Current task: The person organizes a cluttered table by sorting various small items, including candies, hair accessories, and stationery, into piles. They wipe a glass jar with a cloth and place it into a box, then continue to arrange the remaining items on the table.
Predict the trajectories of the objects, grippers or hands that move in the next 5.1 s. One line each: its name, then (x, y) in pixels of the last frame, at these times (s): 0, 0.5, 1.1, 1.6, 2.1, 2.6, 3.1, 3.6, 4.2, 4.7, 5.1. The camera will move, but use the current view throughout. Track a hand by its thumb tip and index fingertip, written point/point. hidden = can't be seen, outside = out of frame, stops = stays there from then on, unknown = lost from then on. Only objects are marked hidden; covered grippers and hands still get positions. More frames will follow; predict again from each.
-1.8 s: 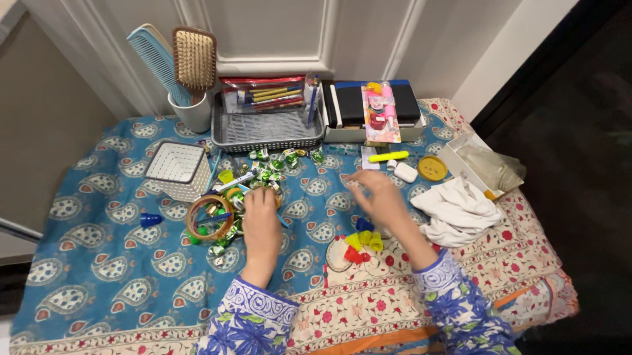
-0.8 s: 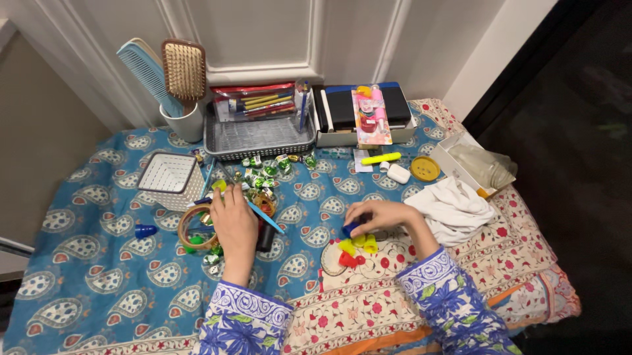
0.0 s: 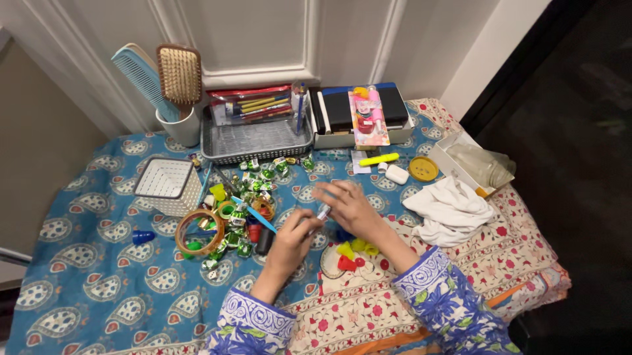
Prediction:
white marker with blue cap: (325, 210) (384, 152) (383, 153) (385, 158) stops
light blue pen: (256, 215) (240, 202) (256, 200) (322, 196) (360, 170) (388, 154) stops
bunch of rubber bands: (263, 208) (263, 208) (263, 208) (263, 208) (263, 208) (263, 208) (263, 208) (274, 212) (301, 212) (310, 199) (314, 195)
red plastic cone: hidden hidden hidden (266, 215) (266, 215) (266, 215) (266, 215) (280, 215) (296, 215) (303, 205) (299, 213)
left hand: (318, 230)/(318, 221) (280, 235)/(285, 215) (282, 231)/(284, 222) (310, 231)/(315, 218) (313, 234)/(317, 221) (301, 221)/(300, 216) (252, 216)/(249, 195) (262, 214)/(267, 200) (294, 209)/(297, 203) (304, 215)/(292, 192) (310, 217)/(300, 199)
right hand: (329, 213)/(318, 194) (397, 161)/(393, 153) (389, 161)/(392, 148) (331, 207)/(321, 197) (353, 176)/(354, 176) (377, 172)/(380, 159) (373, 176)/(383, 158) (356, 180)/(359, 165) (322, 229)/(306, 219) (325, 210)/(317, 190) (327, 206)/(321, 185)

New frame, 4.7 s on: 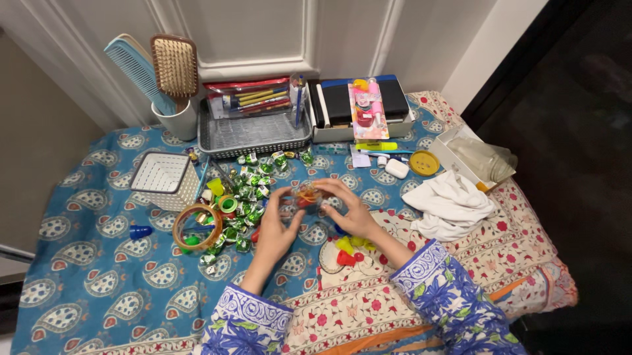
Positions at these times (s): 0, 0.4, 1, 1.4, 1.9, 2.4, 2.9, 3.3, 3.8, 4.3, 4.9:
bunch of rubber bands: (308, 196) (313, 192) (304, 203) (310, 203) (327, 196) (373, 197) (364, 182) (361, 180) (382, 169) (403, 159) (403, 159)
red plastic cone: (302, 202) (298, 210) (292, 199) (287, 202) (270, 198) hidden hidden hidden hidden hidden hidden
left hand: (303, 212)/(290, 189) (309, 214)/(298, 196) (295, 205)/(287, 188) (288, 203)/(278, 196) (274, 202)/(272, 195) (246, 209)/(246, 192) (254, 205)/(247, 192) (271, 199)/(258, 173) (282, 210)/(271, 192) (258, 208)/(249, 202) (260, 214)/(264, 198)
right hand: (324, 207)/(316, 187) (326, 203)/(319, 182) (320, 218)/(314, 212) (327, 210)/(325, 206) (340, 194)/(337, 190) (369, 186)/(360, 185) (371, 169)/(372, 167) (365, 178)/(357, 163) (393, 169)/(396, 142) (365, 177)/(363, 165) (352, 183)/(350, 175)

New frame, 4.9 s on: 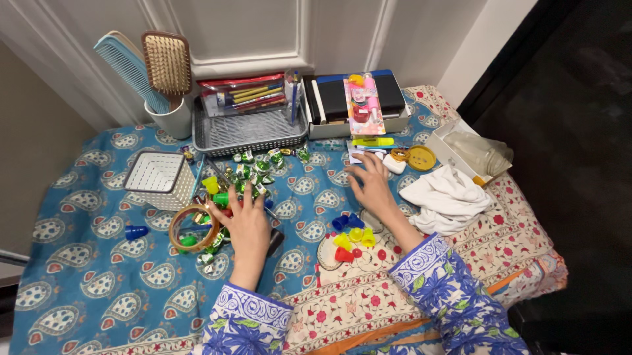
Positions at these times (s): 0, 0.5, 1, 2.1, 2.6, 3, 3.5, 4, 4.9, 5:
red plastic cone: hidden (242, 210) (242, 210) (242, 210) (242, 210) (242, 210) (242, 210) (280, 214) (334, 221) (336, 221)
blue plastic cone: (268, 203) hidden hidden hidden (276, 235) (303, 208) (331, 198) (358, 209) hidden hidden
thin dark pen: (272, 214) (285, 208) (297, 203) (386, 150) (376, 149) (371, 151) stops
left hand: (257, 211)/(260, 195) (272, 205)/(275, 195) (299, 219)/(301, 199) (300, 230)/(282, 227) (282, 244)/(279, 228) (310, 216)/(300, 188) (308, 216)/(306, 198) (255, 215)/(250, 201) (329, 229)/(333, 215) (329, 228)/(333, 212)
right hand: (349, 179)/(346, 171) (345, 181)/(341, 174) (318, 212)/(310, 203) (396, 153)/(402, 155) (382, 157)/(385, 155) (328, 212)/(318, 195) (335, 201)/(335, 192) (355, 202)/(348, 204) (339, 222)/(329, 209) (339, 227)/(330, 212)

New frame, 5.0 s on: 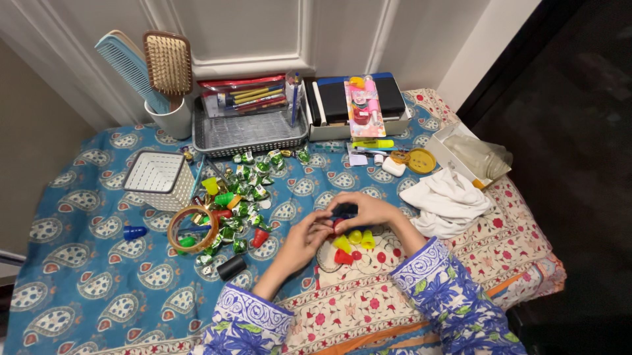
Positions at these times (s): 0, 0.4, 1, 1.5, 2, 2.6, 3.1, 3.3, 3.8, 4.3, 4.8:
red plastic cone: (335, 224) (327, 239) stops
red plastic cone: (260, 238) (277, 229) (305, 214) (324, 212) (351, 225) (324, 229) (324, 229) (324, 229) (324, 229) hidden hidden
handful of green wrapped candies: (276, 157) (276, 157) (276, 157) (276, 157) (276, 157) (276, 157) (268, 160) (267, 163) (278, 160) (289, 157) (289, 157)
handful of green wrapped candies: (261, 177) (261, 177) (261, 177) (261, 177) (261, 177) (261, 177) (261, 177) (261, 177) (261, 177) (245, 185) (255, 189)
left hand: (328, 231)/(332, 215) (272, 213)/(265, 215) (309, 215)/(300, 212) (313, 218)/(312, 210) (271, 225)/(255, 212) (276, 228)/(262, 214) (276, 217)/(259, 196) (277, 217)/(261, 196) (275, 218)/(261, 198) (271, 220)/(255, 199) (271, 219)/(254, 203)
right hand: (338, 230)/(329, 215) (337, 228)/(331, 221) (330, 225)/(320, 207) (333, 220)/(329, 208) (359, 227)/(351, 221) (323, 197)/(315, 186) (263, 175)/(247, 169) (262, 169)/(252, 166) (282, 168)/(277, 165) (254, 191)/(236, 176) (262, 201)/(251, 187)

